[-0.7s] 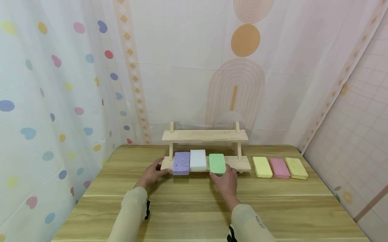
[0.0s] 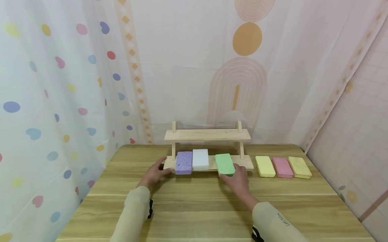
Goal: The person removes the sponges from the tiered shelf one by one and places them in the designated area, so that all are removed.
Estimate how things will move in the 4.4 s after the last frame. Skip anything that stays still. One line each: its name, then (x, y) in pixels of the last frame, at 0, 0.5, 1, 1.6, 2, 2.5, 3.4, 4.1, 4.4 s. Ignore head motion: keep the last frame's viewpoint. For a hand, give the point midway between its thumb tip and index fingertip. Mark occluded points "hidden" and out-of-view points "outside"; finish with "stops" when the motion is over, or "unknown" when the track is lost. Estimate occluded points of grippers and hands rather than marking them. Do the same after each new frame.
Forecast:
green sponge: (225, 164) (239, 168) (257, 174) (270, 184) (271, 187) (271, 187) (271, 188) (268, 186) (268, 186)
right hand: (217, 168) (231, 172) (249, 178) (260, 188) (262, 190) (261, 190) (265, 187) (256, 178) (250, 176)

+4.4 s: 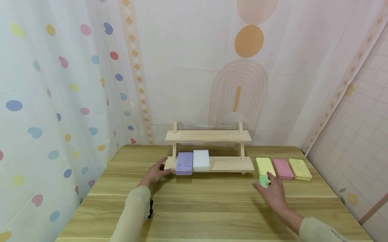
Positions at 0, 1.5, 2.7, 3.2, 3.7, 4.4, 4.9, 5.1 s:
white sponge: (201, 160) (201, 160) (202, 159) (201, 158) (202, 158) (204, 157) (208, 157) (210, 158)
right hand: (251, 177) (217, 164) (195, 159) (192, 161) (192, 161) (195, 161) (200, 159) (202, 160)

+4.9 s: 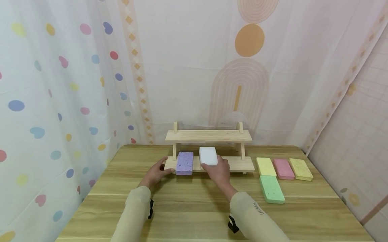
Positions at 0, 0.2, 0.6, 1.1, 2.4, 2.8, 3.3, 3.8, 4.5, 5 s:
white sponge: (209, 157) (211, 158) (216, 160) (220, 161) (252, 165) (265, 168) (277, 173) (287, 178) (294, 187) (293, 187)
right hand: (200, 159) (203, 160) (208, 162) (212, 163) (244, 167) (256, 170) (268, 174) (278, 179) (285, 188) (283, 188)

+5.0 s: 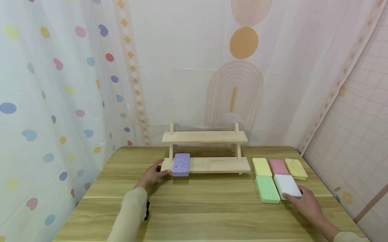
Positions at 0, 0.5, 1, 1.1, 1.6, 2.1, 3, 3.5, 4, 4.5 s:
right hand: (279, 188) (279, 188) (280, 183) (279, 181) (264, 173) (246, 166) (216, 161) (200, 161) (186, 163) (176, 167)

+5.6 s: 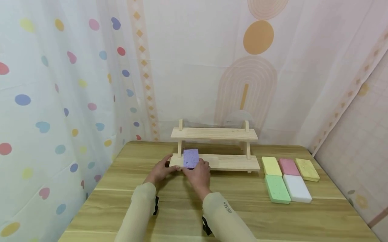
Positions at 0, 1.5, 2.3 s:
purple sponge: (191, 159) (221, 163) (248, 166)
right hand: (182, 163) (214, 165) (242, 167)

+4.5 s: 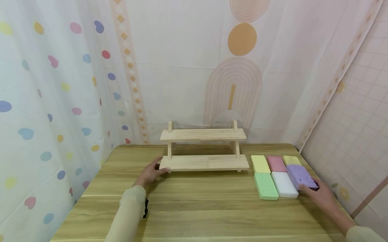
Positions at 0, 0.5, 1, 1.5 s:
purple sponge: (301, 177) (306, 183) (307, 186) (306, 187)
right hand: (295, 180) (298, 184) (300, 187) (302, 186)

